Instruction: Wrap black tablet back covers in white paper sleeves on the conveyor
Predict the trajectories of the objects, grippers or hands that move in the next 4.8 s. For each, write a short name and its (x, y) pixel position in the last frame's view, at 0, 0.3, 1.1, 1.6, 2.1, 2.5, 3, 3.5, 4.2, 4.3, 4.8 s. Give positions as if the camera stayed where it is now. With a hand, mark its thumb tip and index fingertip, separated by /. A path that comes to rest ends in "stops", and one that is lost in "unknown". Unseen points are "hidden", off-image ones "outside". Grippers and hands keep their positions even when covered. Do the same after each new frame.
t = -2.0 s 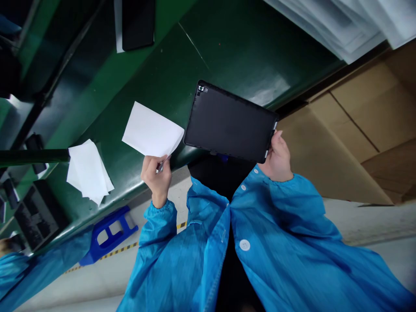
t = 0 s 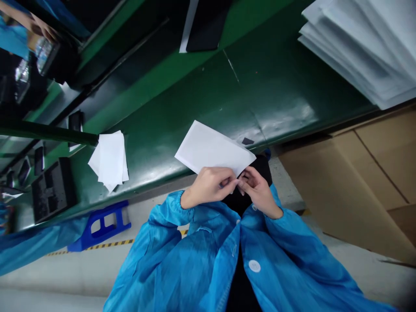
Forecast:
white paper sleeve: (214, 151) (218, 154) (257, 125) (323, 100) stops
black tablet back cover: (208, 24) (208, 24) (208, 24) (208, 24) (208, 24) outside hidden (220, 132) (230, 148) (235, 147) (246, 145)
white paper sleeve: (188, 28) (188, 28) (188, 28) (188, 28) (188, 28) outside hidden (195, 134) (196, 142) (195, 138) (193, 134)
left hand: (239, 181)/(230, 188) (229, 163)/(225, 167) (192, 90)/(195, 82) (191, 48)/(199, 31) (204, 32)/(205, 33) (199, 33)/(199, 18) (200, 36)/(191, 28) (213, 153)/(200, 152) (212, 171)/(195, 171) (209, 168)/(192, 169) (203, 160)/(191, 163)
right hand: (233, 180)/(234, 168) (236, 175)/(240, 166) (278, 137)/(293, 136) (296, 145)/(308, 145) (275, 133)/(267, 129) (273, 138)/(265, 131) (269, 132)/(260, 127) (238, 153)/(249, 145) (254, 156)/(258, 155) (263, 153)/(265, 152) (280, 157)/(278, 156)

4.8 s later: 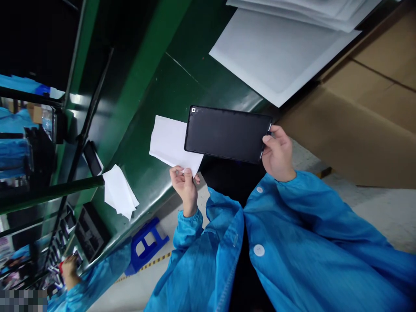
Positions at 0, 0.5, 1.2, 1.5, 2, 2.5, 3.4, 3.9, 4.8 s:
black tablet back cover: (228, 134) (218, 143) (228, 147) (227, 147) (221, 151) (224, 151) (222, 151) (222, 151) (216, 143)
white paper sleeve: (174, 145) (163, 150) (166, 152) (157, 141) (132, 130) (153, 145) (157, 147) (158, 148) (144, 156)
left hand: (188, 166)/(183, 172) (166, 169)/(165, 170) (146, 141)/(136, 133) (130, 147)/(130, 148) (152, 161)/(152, 165) (171, 156)/(173, 158) (177, 155)/(177, 161) (181, 156)/(180, 161) (178, 146)/(180, 154)
right hand: (261, 134)/(262, 132) (253, 137)/(252, 133) (261, 141)/(260, 141) (261, 141)/(258, 140) (255, 144)/(254, 142) (258, 144)/(257, 144) (255, 143)/(251, 141) (254, 143)/(249, 140) (244, 160)/(245, 143)

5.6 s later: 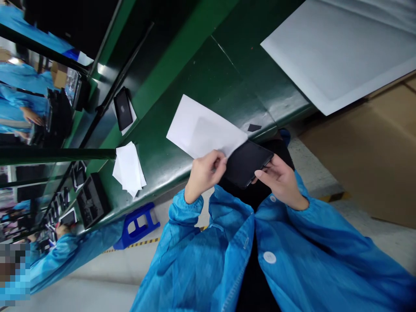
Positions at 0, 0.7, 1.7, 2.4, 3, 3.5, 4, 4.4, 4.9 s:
white paper sleeve: (205, 133) (228, 147) (339, 72) (338, 72) (302, 79) outside outside hidden outside
stack of white-sleeved covers: (384, 12) (384, 12) (384, 12) (384, 12) (384, 12) outside outside hidden outside
left hand: (225, 158)/(223, 164) (237, 180)/(234, 155) (260, 98)/(256, 84) (289, 64)/(276, 39) (253, 90)/(238, 66) outside unknown
right hand: (253, 170)/(253, 161) (246, 162)/(258, 151) (360, 98)/(359, 89) (369, 84)/(355, 74) (327, 96)/(342, 71) unknown

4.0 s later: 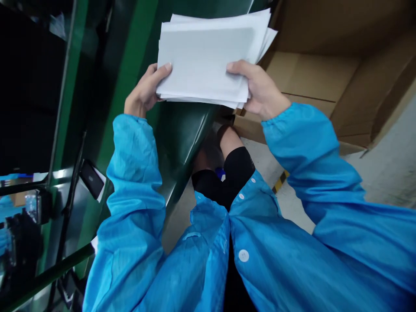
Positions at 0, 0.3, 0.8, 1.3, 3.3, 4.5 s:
white paper sleeve: (243, 50) (299, 50) (354, 98) (315, 110) hidden hidden
stack of white-sleeved covers: (243, 59) (307, 45) (371, 58) (333, 79) (284, 105) (287, 112)

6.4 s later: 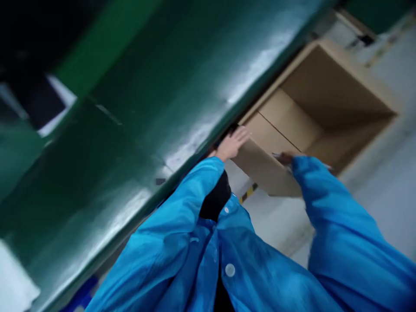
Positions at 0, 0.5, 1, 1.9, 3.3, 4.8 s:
black tablet back cover: (36, 100) (36, 100) (36, 100) (45, 107) (97, 121) (73, 149)
white paper sleeve: (60, 104) (60, 104) (60, 104) (49, 118) (17, 191) (29, 204)
left hand: (235, 152)/(251, 134) (193, 216)/(206, 214) (77, 126)/(79, 107) (85, 132)/(86, 132) (60, 182)/(59, 192) (57, 180)/(57, 180)

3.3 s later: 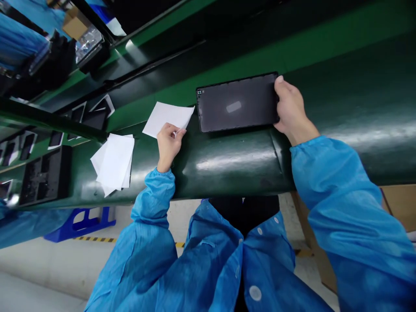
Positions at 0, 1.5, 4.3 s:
black tablet back cover: (238, 103) (225, 115) hidden
white paper sleeve: (168, 120) (161, 133) (193, 126)
left hand: (183, 130)/(179, 136) (184, 127)/(184, 127) (197, 136)/(213, 123)
right hand: (273, 75)/(262, 89) (245, 96)/(255, 105) (228, 132)/(235, 106)

